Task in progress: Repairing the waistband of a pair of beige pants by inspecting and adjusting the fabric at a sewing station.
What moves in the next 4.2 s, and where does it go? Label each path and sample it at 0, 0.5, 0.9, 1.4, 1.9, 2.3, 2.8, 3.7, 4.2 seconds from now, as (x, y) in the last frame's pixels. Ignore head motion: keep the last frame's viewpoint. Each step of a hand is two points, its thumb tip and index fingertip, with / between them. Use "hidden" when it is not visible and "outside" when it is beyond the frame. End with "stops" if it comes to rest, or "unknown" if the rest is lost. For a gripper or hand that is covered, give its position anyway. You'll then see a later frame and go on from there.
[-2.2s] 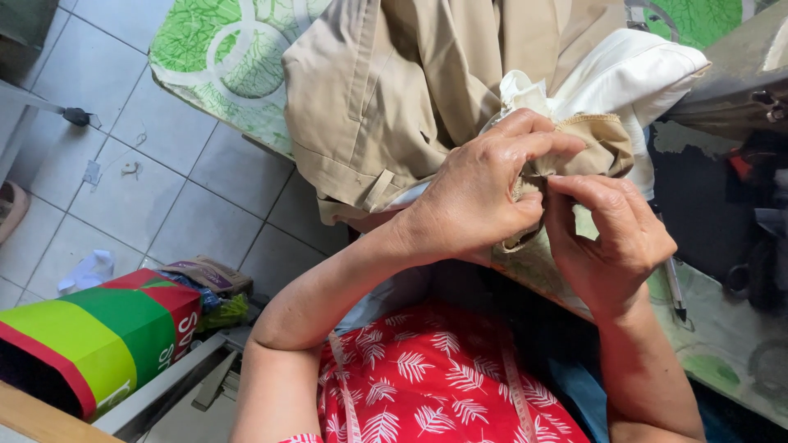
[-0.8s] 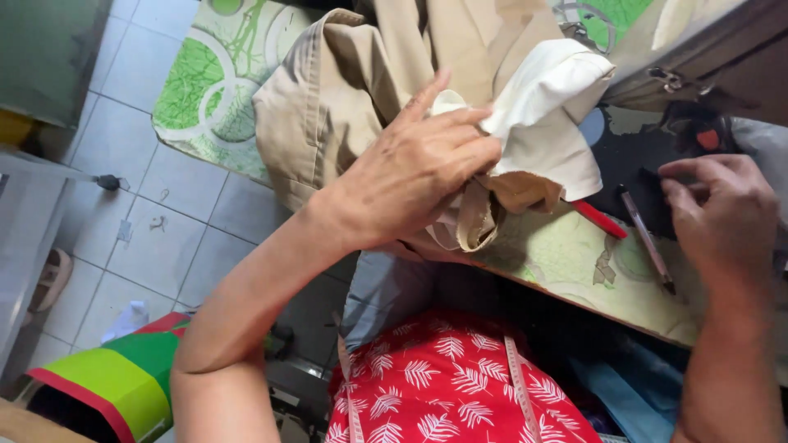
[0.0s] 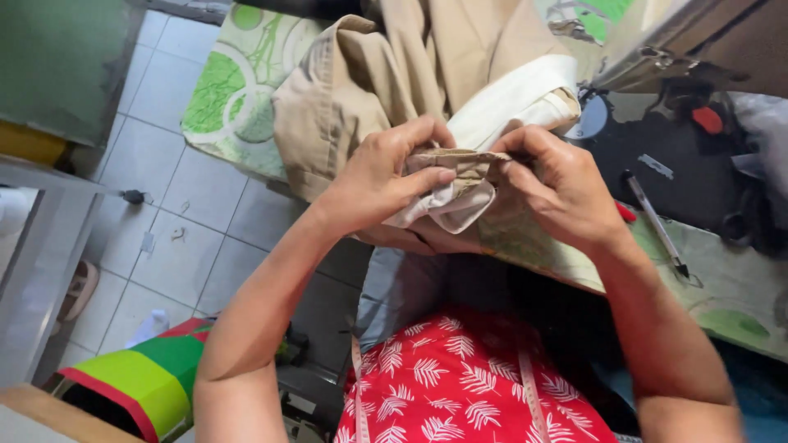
beige pants with white lining: (425, 111) (427, 107) (426, 100) (422, 104) (422, 106) (429, 101) (452, 100) (452, 107) (445, 107)
red seam ripper: (622, 210) (622, 210) (622, 210) (622, 210) (622, 210) (622, 210) (622, 210) (641, 189) (565, 201)
left hand: (450, 177)/(445, 157) (476, 169)/(473, 152) (474, 162)/(479, 146) (462, 141)/(473, 139) (460, 143)/(478, 143) (477, 174)/(490, 159) (489, 156)/(501, 150) stops
right hand: (506, 167)/(494, 159) (504, 141)/(504, 130) (496, 151)/(495, 141) (503, 161)/(506, 162) (490, 164)/(493, 147) (586, 151)/(588, 144) (692, 216)/(688, 212) (653, 204)/(645, 187) (564, 207)/(559, 186)

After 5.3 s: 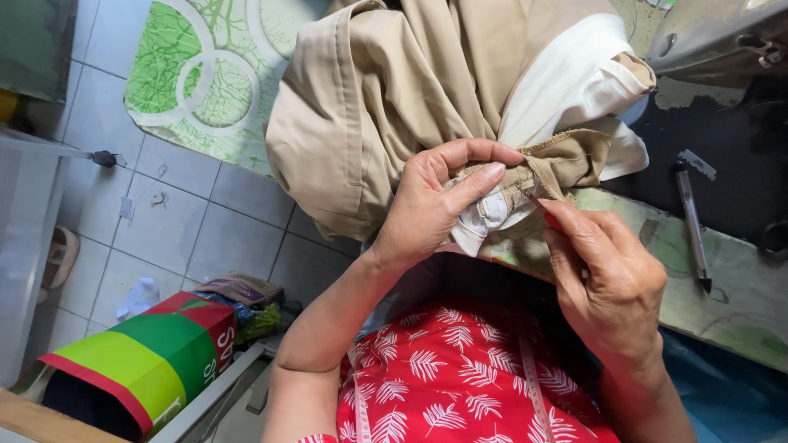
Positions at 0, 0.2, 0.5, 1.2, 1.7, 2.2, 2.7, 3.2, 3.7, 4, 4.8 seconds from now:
beige pants with white lining: (443, 111) (444, 112) (449, 113) (450, 115) (450, 115) (448, 114) (450, 116) (453, 120) (452, 119) (453, 126) (456, 134)
red seam ripper: (553, 221) (551, 222) (545, 218) (545, 220) (546, 221) (541, 216) (565, 205) (596, 209) (606, 187) (615, 229) (574, 257)
left hand: (503, 170)/(518, 160) (504, 169)/(519, 161) (513, 182)/(521, 161) (511, 179)/(518, 159) (510, 177)/(517, 157) (509, 179)/(518, 160) (515, 186)/(519, 160) (510, 185)/(513, 162) (516, 200)/(517, 182) (521, 234)/(512, 234) (503, 229)/(508, 224)
right hand: (556, 229)/(550, 203) (554, 229)/(545, 203) (531, 219)/(525, 204) (537, 223)/(529, 202) (539, 221)/(528, 205) (533, 219)/(523, 203) (536, 190)/(544, 179) (550, 196)/(574, 177) (566, 178)/(569, 177) (567, 209)/(575, 207) (538, 242)/(545, 222)

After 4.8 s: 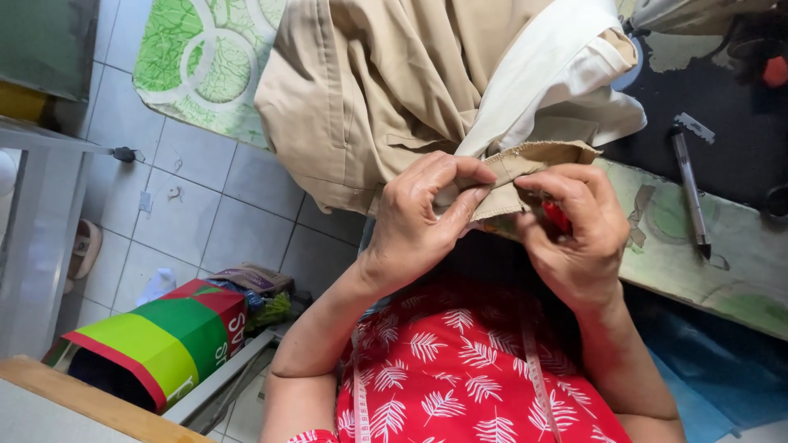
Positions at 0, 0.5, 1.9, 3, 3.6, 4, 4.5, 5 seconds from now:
beige pants with white lining: (437, 96) (431, 97) (425, 103) (420, 90) (417, 61) (411, 60) (415, 57) (447, 43)
red seam ripper: (555, 214) (522, 220) (546, 188) (524, 102) (494, 99) (481, 83) (592, 109) (765, 127)
left hand: (484, 187)/(488, 181) (460, 171)/(470, 166) (465, 192)/(457, 183) (436, 166)/(419, 147) (441, 135)/(427, 113) (438, 128)/(442, 117) (439, 126)/(452, 109) (451, 131)/(460, 125)
right hand: (523, 205)/(528, 183) (503, 201)/(496, 193) (504, 177)/(513, 155) (484, 116)/(503, 98) (457, 132)/(488, 127) (453, 117)/(449, 117) (613, 121)/(582, 88) (765, 146)/(765, 130)

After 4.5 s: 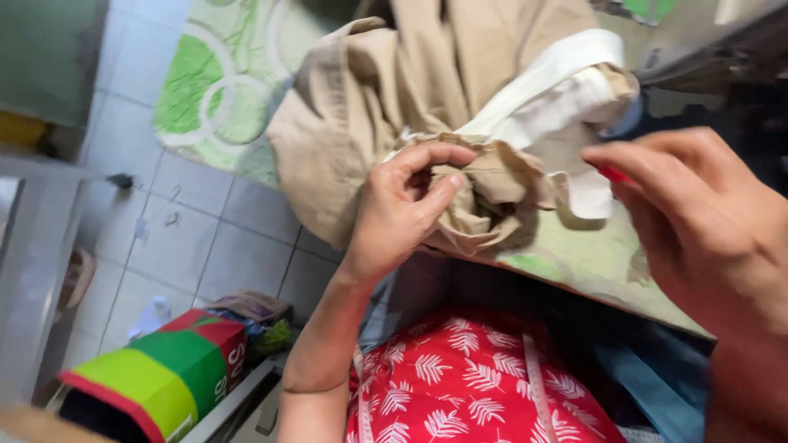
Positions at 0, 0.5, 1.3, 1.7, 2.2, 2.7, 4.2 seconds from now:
beige pants with white lining: (437, 113) (468, 102) (502, 104) (469, 93) (472, 88) (464, 102) (437, 110)
red seam ripper: (613, 174) (752, 175) (761, 195) stops
left hand: (460, 176)/(472, 160) (472, 180)/(481, 176) (435, 232)/(446, 220) (468, 245)/(491, 228) (511, 162)/(521, 131) (517, 180)/(528, 152) (491, 181)/(505, 150)
right hand: (628, 177)/(598, 147) (761, 188)/(760, 174) (574, 186)/(578, 164) (488, 75)/(486, 85) (621, 166)/(612, 118) (742, 197)/(737, 184) (704, 174)/(712, 167)

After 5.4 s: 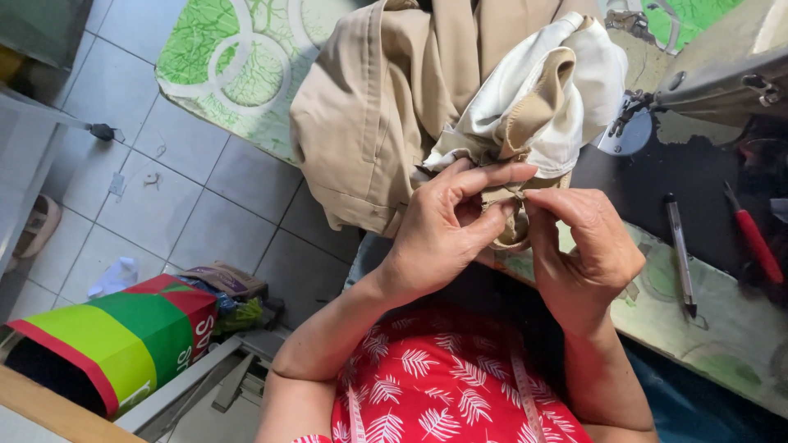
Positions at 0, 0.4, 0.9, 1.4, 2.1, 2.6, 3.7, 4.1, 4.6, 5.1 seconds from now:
small razor blade: (520, 194) (519, 195) (525, 200) (521, 201) (524, 202) (546, 191) hidden hidden (566, 183) (533, 200)
left hand: (511, 205)/(528, 169) (512, 205)/(531, 168) (515, 208)/(533, 164) (514, 209)/(534, 164) (516, 209)/(536, 165) (506, 212)/(530, 163) (509, 194)/(505, 185) (499, 204)/(528, 181) (513, 192)/(526, 168) (516, 203)/(530, 171)
right hand: (538, 195)/(532, 199) (537, 197)/(530, 201) (543, 199)/(536, 204) (540, 199)/(533, 203) (541, 199)/(535, 203) (554, 203)/(556, 197) (527, 163)/(538, 176) (523, 151)/(530, 163) (569, 200)/(577, 193) (549, 202)/(546, 203)

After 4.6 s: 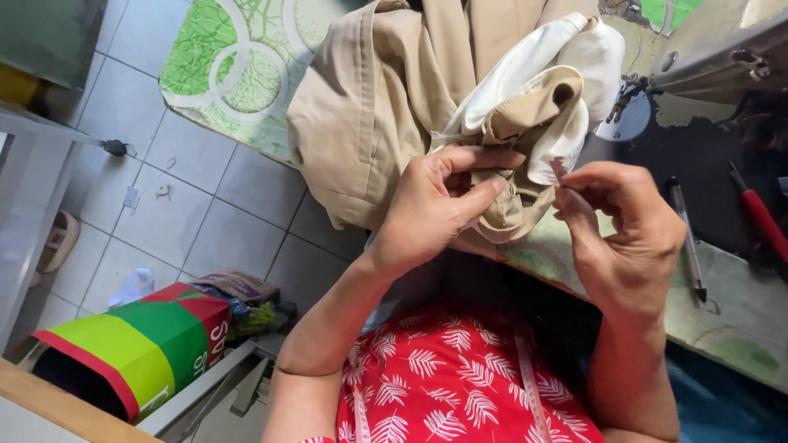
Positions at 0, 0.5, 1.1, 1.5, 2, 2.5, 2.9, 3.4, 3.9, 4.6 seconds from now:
small razor blade: (558, 170) (526, 188) (521, 191) (517, 190) (521, 191) (518, 193) hidden hidden hidden hidden
left hand: (506, 182)/(518, 157) (510, 192)/(522, 160) (508, 199)/(526, 165) (507, 199)/(525, 160) (509, 199)/(526, 159) (508, 201)/(526, 161) (497, 203)/(508, 160) (506, 185)/(495, 139) (482, 198)/(480, 145) (476, 194)/(476, 158)
right hand: (563, 187)/(570, 180) (542, 189)/(539, 190) (537, 191)/(532, 194) (537, 191)/(529, 194) (539, 190)/(531, 195) (534, 193)/(529, 196) (549, 190)/(540, 183) (526, 162)/(544, 179) (510, 167)/(523, 168) (568, 186)/(556, 183)

